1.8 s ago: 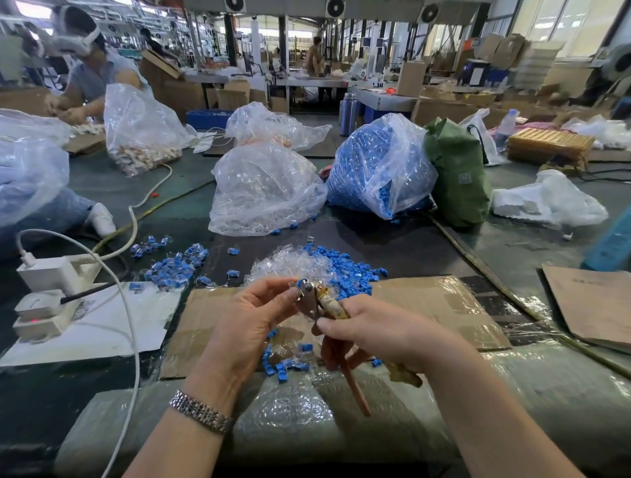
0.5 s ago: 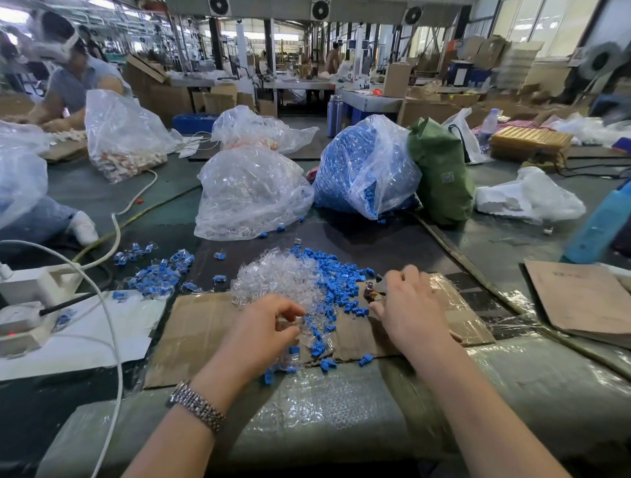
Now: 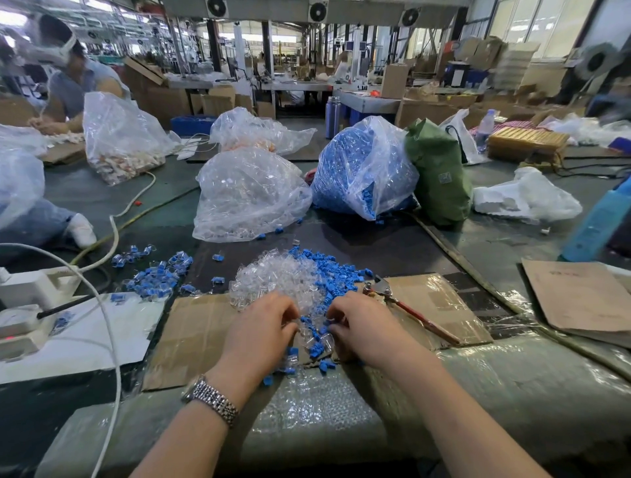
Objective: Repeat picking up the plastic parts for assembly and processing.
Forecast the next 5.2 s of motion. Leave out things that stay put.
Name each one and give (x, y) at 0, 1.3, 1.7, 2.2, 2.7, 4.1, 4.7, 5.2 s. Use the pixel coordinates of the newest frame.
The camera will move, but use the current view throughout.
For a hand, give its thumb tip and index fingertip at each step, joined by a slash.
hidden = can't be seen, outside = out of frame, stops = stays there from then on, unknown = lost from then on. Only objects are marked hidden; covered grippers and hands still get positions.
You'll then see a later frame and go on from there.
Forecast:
red-handled cutting pliers: (404, 310) (404, 310) (404, 310) (383, 302) (352, 317) (383, 295) (403, 307) (403, 307)
small blue and clear plastic part: hidden (298, 297) (300, 300) (289, 294) (286, 285) hidden hidden hidden
left hand: (302, 319)/(299, 317) (293, 311)/(300, 297) (294, 314)/(299, 300) (285, 308)/(289, 294) (282, 300)/(283, 287) (217, 284)/(215, 268) (313, 329)/(317, 321) (299, 325)/(297, 315)
right hand: (326, 322)/(327, 317) (304, 297)/(300, 296) (306, 296)/(303, 296) (370, 312)/(398, 298) (340, 317)/(346, 332) (378, 302)/(395, 302) (322, 320)/(324, 317) (329, 313)/(325, 313)

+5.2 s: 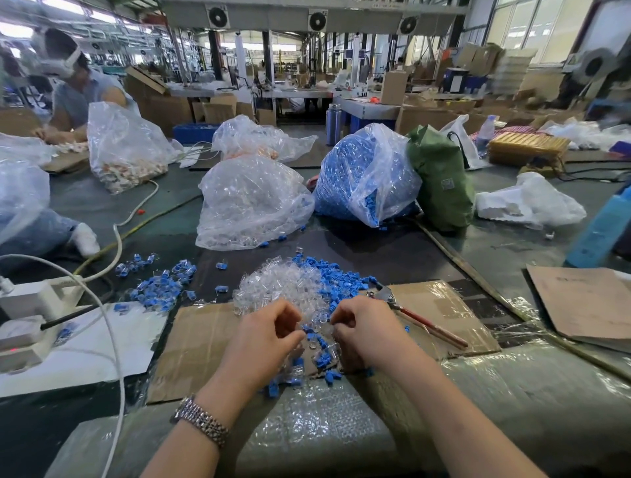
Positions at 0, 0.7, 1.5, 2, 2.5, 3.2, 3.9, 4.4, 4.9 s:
red-handled cutting pliers: (410, 316) (410, 316) (410, 316) (387, 303) (358, 318) (323, 341) (387, 304) (418, 320) (418, 320)
small blue and clear plastic part: hidden (306, 309) (302, 316) (300, 308) (286, 291) (289, 300) hidden hidden hidden
left hand: (304, 334)/(302, 324) (298, 318)/(307, 307) (300, 326)/(303, 312) (294, 319)/(300, 306) (282, 305)/(288, 292) (288, 310)/(290, 297) (278, 319)/(282, 313) (316, 338)/(319, 334) (300, 324)/(308, 316)
right hand: (334, 322)/(330, 322) (310, 305)/(309, 307) (307, 311)/(305, 313) (371, 315)/(397, 298) (345, 322)/(357, 334) (299, 330)/(319, 353) (380, 313)/(402, 312) (344, 338)/(355, 331) (330, 305)/(324, 304)

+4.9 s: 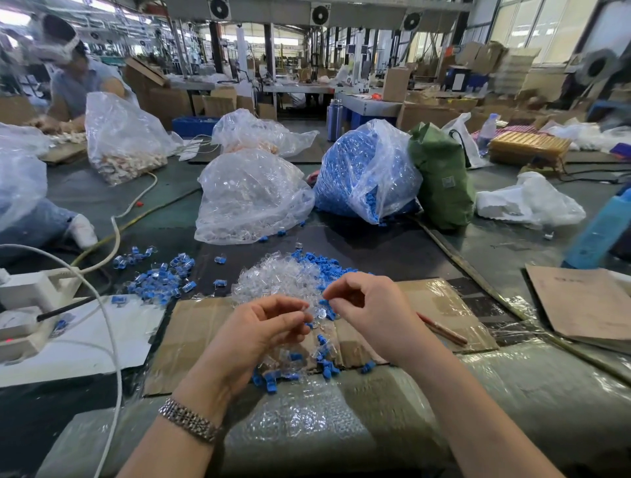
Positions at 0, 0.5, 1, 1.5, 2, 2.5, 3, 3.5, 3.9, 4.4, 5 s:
red-handled cutting pliers: (426, 321) (426, 321) (426, 321) (426, 321) (394, 292) (324, 328) (320, 326) (377, 294) (382, 298) (418, 311) (418, 311)
small blue and clear plastic part: (323, 302) (315, 316) (315, 315) (314, 312) (299, 294) (289, 289) (290, 290) hidden hidden hidden hidden
left hand: (300, 320)/(308, 312) (310, 321)/(322, 321) (308, 324)/(318, 314) (306, 321)/(314, 311) (294, 305)/(300, 294) (287, 298)/(292, 285) (287, 302)/(290, 288) (201, 278)/(194, 261) (293, 325)/(298, 323) (312, 326)/(313, 324) (326, 344)/(327, 335)
right hand: (330, 301)/(323, 300) (322, 314)/(312, 313) (319, 316)/(316, 312) (324, 307)/(322, 296) (393, 304)/(401, 312) (308, 328)/(320, 343) (295, 318)/(312, 349) (365, 306)/(383, 314) (376, 310)/(403, 296) (319, 329)/(326, 326) (346, 302)/(348, 307)

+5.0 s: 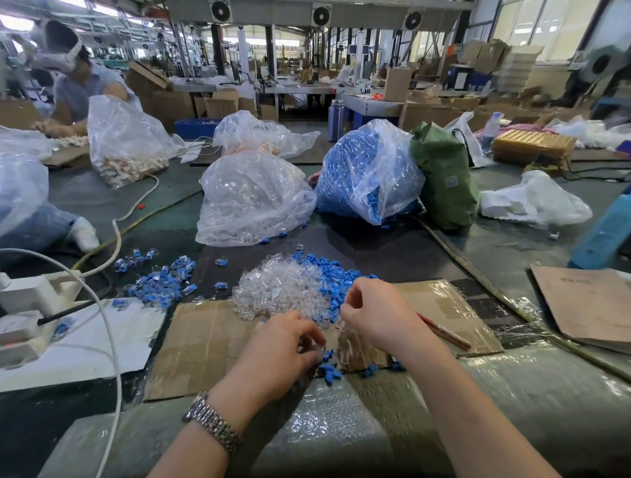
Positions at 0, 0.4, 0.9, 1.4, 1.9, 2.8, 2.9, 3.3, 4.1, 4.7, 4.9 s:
red-handled cutting pliers: (426, 322) (426, 322) (426, 322) (426, 322) (426, 322) (353, 315) (327, 328) (315, 331) (315, 335) (386, 297) (381, 296)
small blue and clear plastic part: hidden hidden (311, 310) (313, 309) (307, 311) (290, 288) (288, 287) (290, 295) (293, 304) hidden hidden
left hand: (326, 348)/(327, 338) (315, 325)/(314, 321) (318, 320)/(310, 316) (315, 316)/(316, 306) (306, 320)/(311, 308) (288, 301)/(293, 291) (287, 302)/(292, 289) (287, 307)/(293, 294) (291, 316)/(298, 305) (205, 293)/(191, 272) (274, 319)/(277, 315)
right hand: (347, 305)/(349, 309) (328, 304)/(329, 310) (316, 310)/(311, 310) (316, 307)/(314, 308) (312, 312)/(309, 307) (340, 320)/(349, 335) (319, 334)/(328, 346) (303, 331)/(316, 347) (295, 323)/(316, 360) (378, 307)/(401, 301) (373, 304)/(390, 286)

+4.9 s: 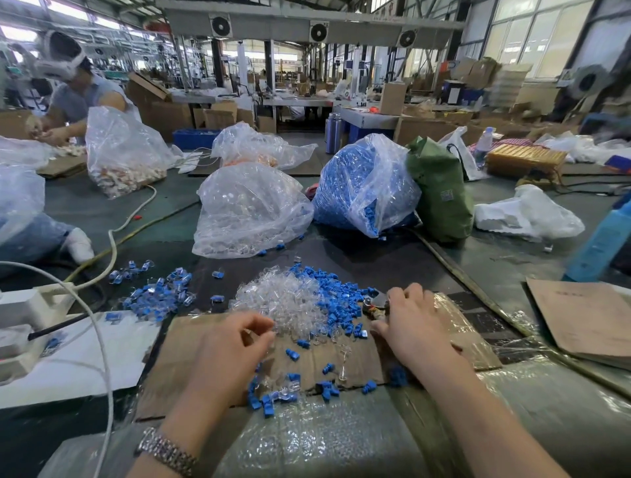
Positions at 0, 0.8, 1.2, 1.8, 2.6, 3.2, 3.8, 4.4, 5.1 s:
red-handled cutting pliers: (380, 310) (442, 341) (442, 341) (442, 341) (442, 341) (391, 318) (337, 346) (317, 359) (389, 304)
small blue and clear plastic part: hidden hidden hidden (311, 328) (307, 330) (298, 324) (278, 303) (281, 315) hidden
left hand: (272, 333)/(274, 329) (358, 367)/(338, 363) (320, 341)/(322, 326) (317, 346)/(308, 321) (302, 340)/(309, 326) (292, 337)/(300, 325) (280, 312)/(279, 303) (281, 326)/(282, 313) (191, 305)/(179, 285)
right hand: (371, 317)/(388, 299) (353, 328)/(356, 327) (346, 323)/(345, 320) (317, 326)/(316, 325) (314, 327)/(313, 331) (381, 320)/(408, 326) (322, 343)/(332, 359) (297, 351)/(309, 372) (379, 319)/(402, 316)

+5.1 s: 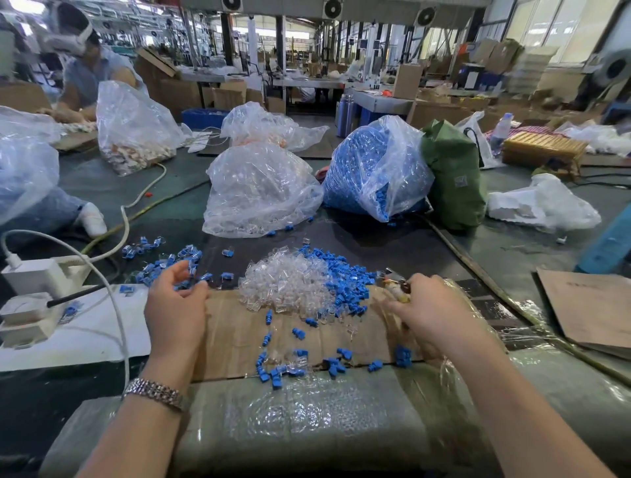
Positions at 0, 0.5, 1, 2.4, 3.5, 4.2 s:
red-handled cutting pliers: (398, 287) (389, 297) (424, 310) (424, 310) (396, 300) (324, 327)
small blue and clear plastic part: hidden hidden hidden (318, 303) (304, 298) (293, 288)
left hand: (202, 281)/(191, 261) (322, 311)/(327, 300) (334, 319)/(332, 317) (324, 318)/(322, 299) (298, 310)/(305, 300) (289, 296)/(295, 286)
right hand: (387, 302)/(410, 300) (376, 298)/(373, 288) (361, 308)/(358, 313) (322, 301)/(322, 304) (391, 317)/(414, 316) (311, 330)/(322, 344)

